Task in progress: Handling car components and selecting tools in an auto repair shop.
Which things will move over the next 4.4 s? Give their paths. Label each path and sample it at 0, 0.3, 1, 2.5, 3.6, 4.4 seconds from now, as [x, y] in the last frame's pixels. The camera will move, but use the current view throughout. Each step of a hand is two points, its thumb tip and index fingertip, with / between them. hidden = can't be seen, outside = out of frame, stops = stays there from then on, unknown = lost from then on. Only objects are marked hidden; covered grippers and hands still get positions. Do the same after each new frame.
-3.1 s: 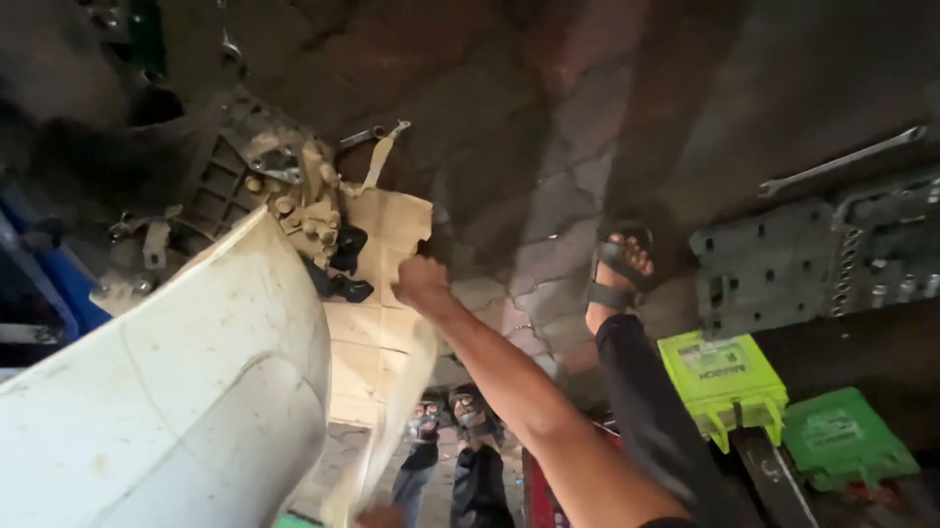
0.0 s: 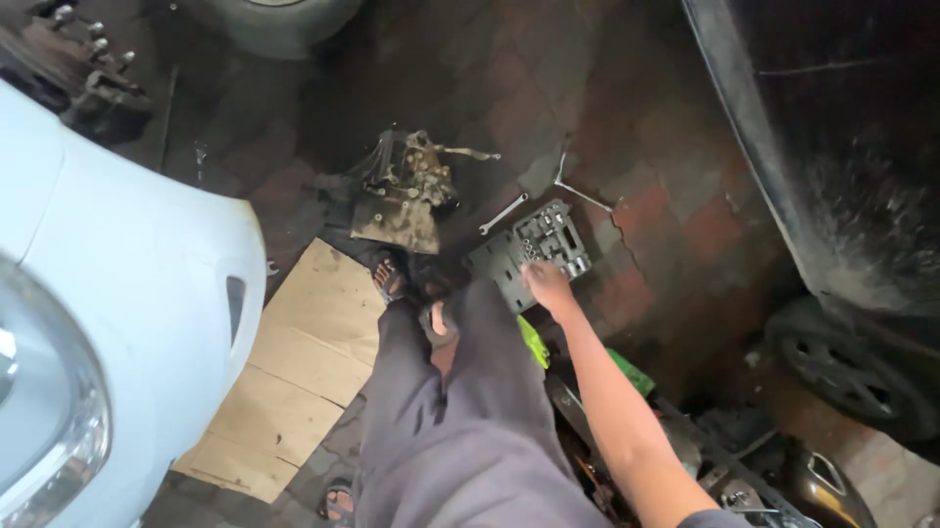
metal gearbox housing: [404, 188] [404, 188] [397, 209] [540, 82] [437, 150] [398, 148]
right hand: [525, 268]/[524, 276] [483, 218]/[480, 218] [445, 176]/[453, 175] [620, 103]/[625, 98] [439, 229]/[446, 231] [473, 228]/[478, 225]

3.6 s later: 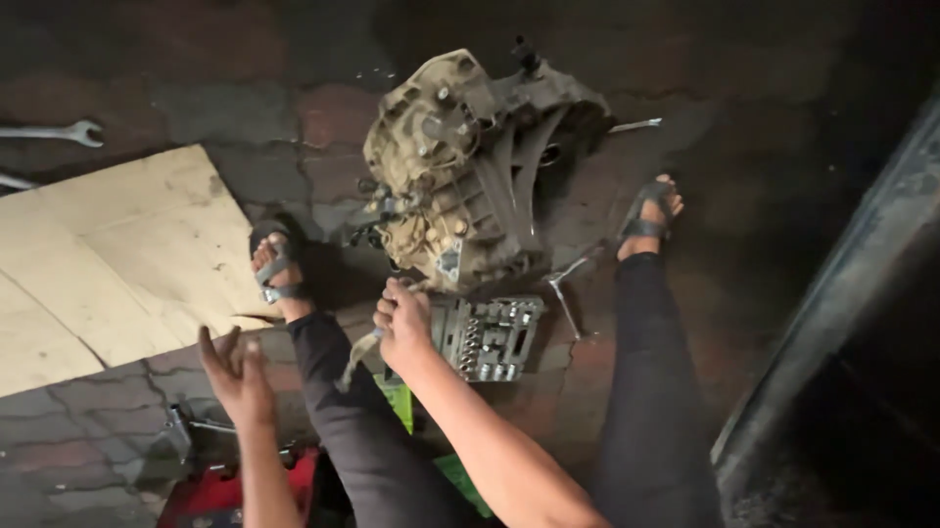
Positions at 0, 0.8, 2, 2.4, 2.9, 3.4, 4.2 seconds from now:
metal gearbox housing: [470, 169] [418, 123] [375, 176] stops
grey socket set case: [473, 337] [473, 337] [473, 337] [459, 323] [506, 383] [495, 404] [495, 404]
slim ring spanner: [632, 126] [632, 126] [554, 147] [564, 223] [568, 238] [510, 290] hidden
ratchet with extension bar: [557, 282] [557, 282] [557, 282] [557, 282] [556, 280] [517, 320] [479, 368]
left hand: [255, 340]/[202, 323] [305, 296]/[264, 276] [400, 281]/[378, 274] [442, 303]/[444, 283] [533, 379]/[527, 357] [469, 315]/[461, 297] [462, 292]/[465, 273]
right hand: [393, 275]/[402, 285] [440, 291]/[447, 284] [564, 179]/[561, 168] [560, 261]/[564, 254] [563, 265]/[566, 265] [512, 324]/[514, 321] [493, 283]/[484, 268]

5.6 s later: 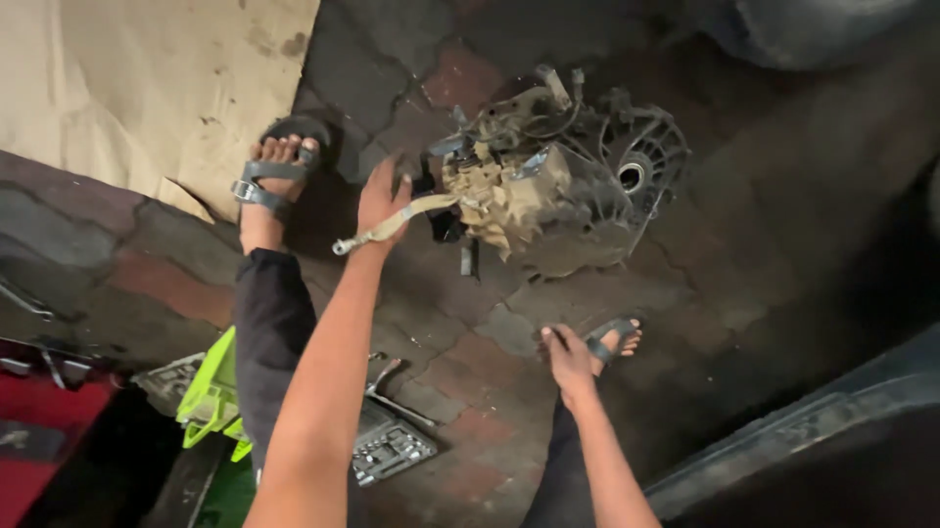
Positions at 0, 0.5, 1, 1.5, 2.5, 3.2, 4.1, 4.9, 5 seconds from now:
metal gearbox housing: [551, 179] [558, 182] [536, 240] [530, 258] [525, 232] stops
left hand: [406, 177]/[399, 154] [425, 213]/[414, 191] [431, 315]/[418, 296] [456, 362]/[434, 323] [556, 421]/[540, 421] outside outside outside outside
right hand: [548, 330]/[546, 329] [554, 350]/[547, 351] [568, 375]/[559, 373] [571, 378]/[562, 374] [663, 406]/[650, 390] [651, 494]/[647, 486] [493, 299]/[514, 296] [560, 481]/[561, 465] [596, 476]/[597, 465]

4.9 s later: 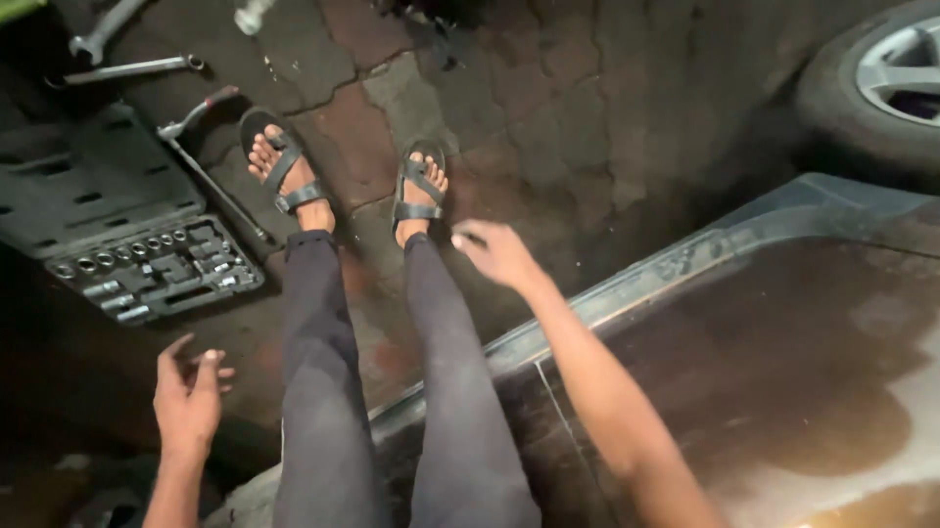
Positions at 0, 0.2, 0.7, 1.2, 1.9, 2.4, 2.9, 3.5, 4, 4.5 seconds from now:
left hand: [213, 356]/[193, 338] [229, 372]/[205, 356] unknown
right hand: [456, 241]/[457, 229] [488, 267]/[489, 261] unknown

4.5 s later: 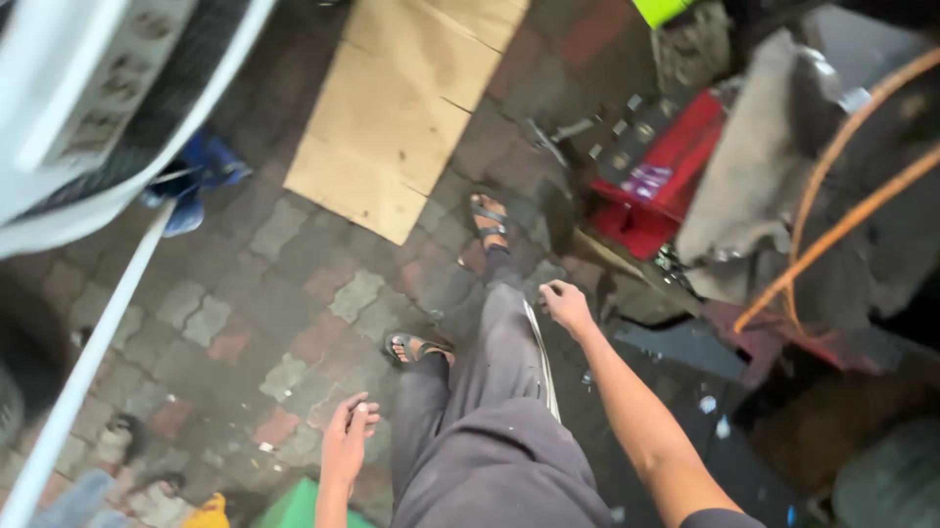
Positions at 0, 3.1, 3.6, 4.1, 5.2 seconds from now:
left hand: [361, 408]/[366, 395] outside unknown

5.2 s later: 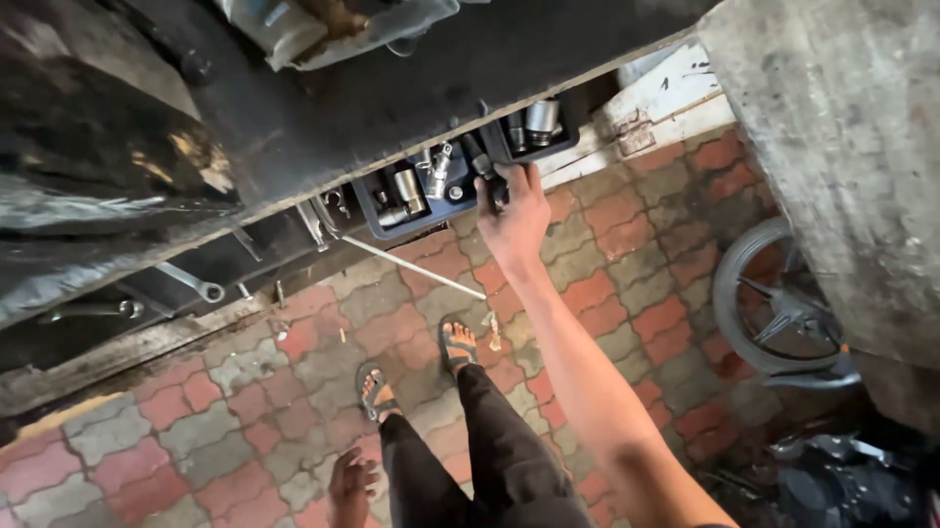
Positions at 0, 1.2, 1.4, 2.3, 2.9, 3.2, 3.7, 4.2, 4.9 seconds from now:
chrome deep socket with blue band: hidden hidden hidden [396, 506] outside outside outside outside outside
left hand: [365, 463]/[359, 448] [399, 484]/[384, 474] [398, 480]/[384, 473] [360, 521]/[351, 465] outside outside outside outside outside
right hand: [480, 183]/[496, 168] [519, 61]/[517, 20] [528, 56]/[520, 19] [428, 488]/[403, 492] outside outside/[401, 520] outside/[399, 521] outside outside

